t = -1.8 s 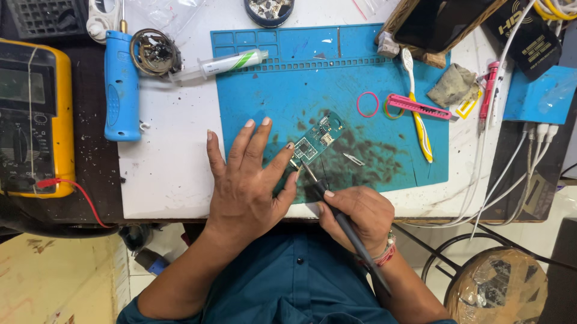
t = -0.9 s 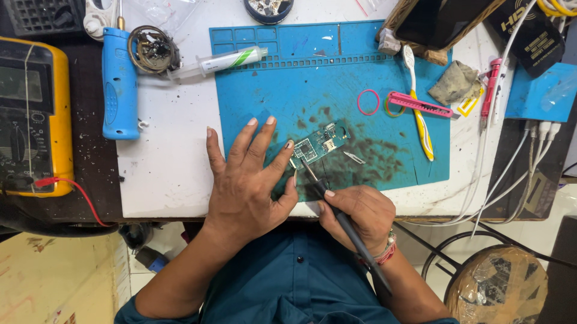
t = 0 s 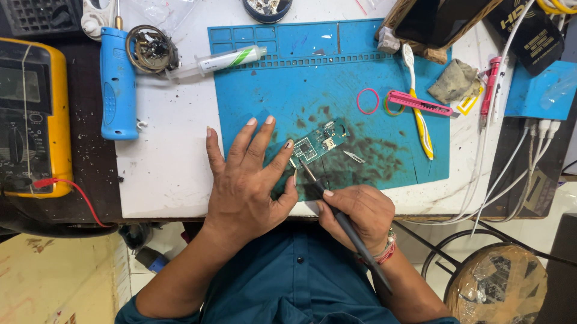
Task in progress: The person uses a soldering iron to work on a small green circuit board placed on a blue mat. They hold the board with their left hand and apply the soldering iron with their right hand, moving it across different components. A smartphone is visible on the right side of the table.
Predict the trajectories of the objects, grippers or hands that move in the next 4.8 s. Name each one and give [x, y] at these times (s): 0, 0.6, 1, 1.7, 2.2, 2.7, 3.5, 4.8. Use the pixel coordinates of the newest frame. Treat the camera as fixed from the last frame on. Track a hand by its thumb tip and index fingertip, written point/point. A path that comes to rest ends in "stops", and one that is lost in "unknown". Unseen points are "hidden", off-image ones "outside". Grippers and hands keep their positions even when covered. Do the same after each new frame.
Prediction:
black soldering iron: [343, 221] [343, 222] [346, 218] [344, 218] [343, 220] [344, 222] [344, 222] [375, 217]
right hand: [320, 202]/[330, 195] [320, 202]/[328, 195] [323, 198]/[332, 190] [320, 199]/[330, 192] [321, 201]/[330, 194] [321, 201]/[330, 194] [321, 202]/[329, 195] [359, 195]/[371, 187]

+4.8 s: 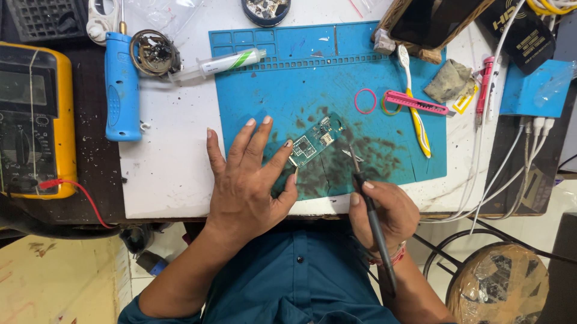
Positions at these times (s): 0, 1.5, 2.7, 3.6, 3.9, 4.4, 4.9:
black soldering iron: [372, 214] [377, 218] [343, 204] [340, 205] [350, 200] [346, 202] [344, 202]
small green circuit board: [315, 140] [315, 139] [316, 143] [316, 143] [316, 145] [317, 158] [304, 174]
left hand: [293, 179]/[287, 147] [303, 177]/[284, 145] [299, 177]/[288, 146] [299, 177]/[285, 151] [297, 176]/[286, 148] [282, 171]/[282, 142] [283, 169]/[291, 144]
right hand: [357, 193]/[368, 185] [361, 196]/[368, 190] [319, 186]/[329, 176] [315, 190]/[322, 178] [327, 185]/[336, 173] [326, 188]/[333, 178] [325, 186]/[331, 177]

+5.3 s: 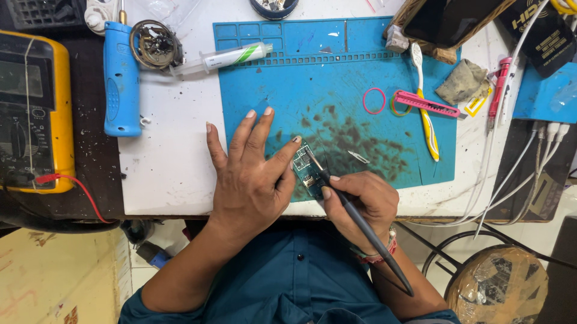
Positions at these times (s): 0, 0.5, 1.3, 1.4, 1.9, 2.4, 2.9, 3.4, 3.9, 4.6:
black soldering iron: [348, 206] [346, 210] [347, 209] [343, 211] [347, 209] [360, 207] [366, 210] [368, 210] [353, 215] [351, 214]
small green circuit board: [310, 173] [310, 172] [310, 172] [310, 172] [310, 172] [311, 169] [308, 169] [299, 148] stops
left hand: [288, 167]/[296, 142] [289, 167]/[296, 142] [290, 168]/[297, 142] [290, 168]/[297, 143] [290, 168]/[297, 142] [296, 174]/[283, 165] [319, 204]/[300, 137] [302, 169]/[291, 136] [293, 172]/[289, 139] [298, 172]/[290, 139]
right hand: [327, 188]/[334, 180] [323, 193]/[332, 183] [324, 190]/[333, 182] [322, 193]/[331, 184] [325, 190]/[334, 181] [341, 184]/[353, 173] [348, 188]/[360, 176] [349, 188]/[363, 175] [333, 194]/[343, 184] [328, 195]/[338, 185]

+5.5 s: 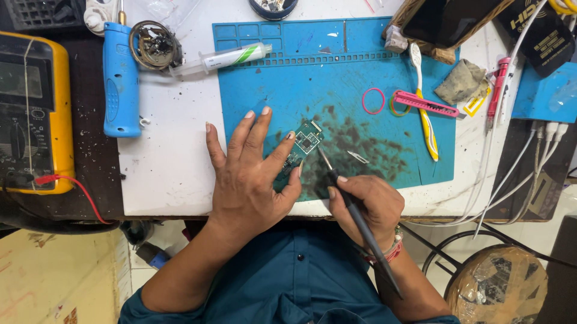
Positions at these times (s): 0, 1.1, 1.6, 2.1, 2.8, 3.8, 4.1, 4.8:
small green circuit board: [301, 148] [301, 148] [301, 148] [302, 147] [287, 137] stops
left hand: [296, 173]/[289, 139] [298, 172]/[289, 140] [298, 172]/[290, 140] [298, 172]/[291, 140] [278, 164]/[283, 144] [285, 169]/[294, 152] stops

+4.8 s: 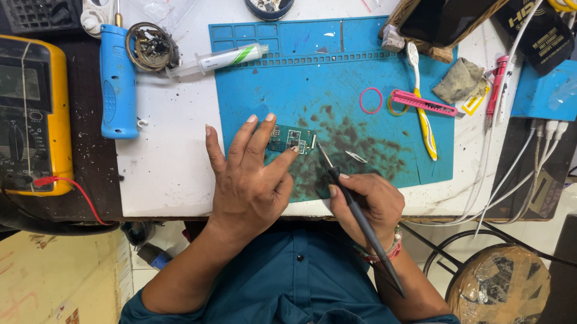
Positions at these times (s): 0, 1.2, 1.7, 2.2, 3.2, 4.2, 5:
black soldering iron: [352, 204] [353, 203] [353, 204] [355, 202] [288, 201] [284, 188] [286, 188]
left hand: [283, 169]/[292, 153] [283, 168]/[292, 151] [282, 169]/[292, 152] [284, 169]/[291, 149] [300, 185]/[285, 177] [292, 173]/[280, 165] [293, 173]/[285, 165]
right hand: [333, 186]/[344, 178] [333, 185]/[343, 176] [334, 184]/[344, 176] [336, 183]/[350, 175] [457, 72]/[502, 59] [452, 32]/outside [440, 35]/outside

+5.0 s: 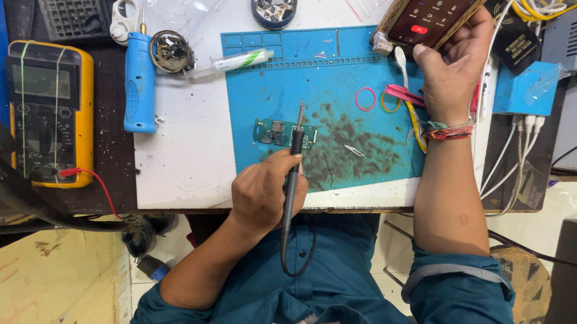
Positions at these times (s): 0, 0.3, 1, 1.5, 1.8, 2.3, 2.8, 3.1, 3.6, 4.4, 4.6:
black soldering iron: [292, 180] [293, 180] [294, 181] [293, 181] [304, 182] [310, 183] [311, 182] [314, 182] [329, 182] [346, 178] [345, 176]
left hand: [298, 168]/[292, 157] [298, 168]/[293, 156] [299, 169]/[294, 157] [299, 170]/[294, 157] [302, 179]/[307, 155] [305, 180]/[311, 158] [307, 181]/[310, 159] [305, 177]/[309, 165] [305, 181]/[317, 166] [296, 163]/[296, 131] [298, 161]/[297, 131]
right hand: [421, 49]/[463, 3] [428, 35]/[482, 6] [431, 33]/[526, 6] [405, 102]/[427, 84] [316, 182]/[317, 164] [312, 181]/[320, 151] [312, 179]/[318, 149] [314, 178]/[315, 154] [320, 177]/[322, 152] [331, 169]/[343, 149] [330, 169]/[343, 149]

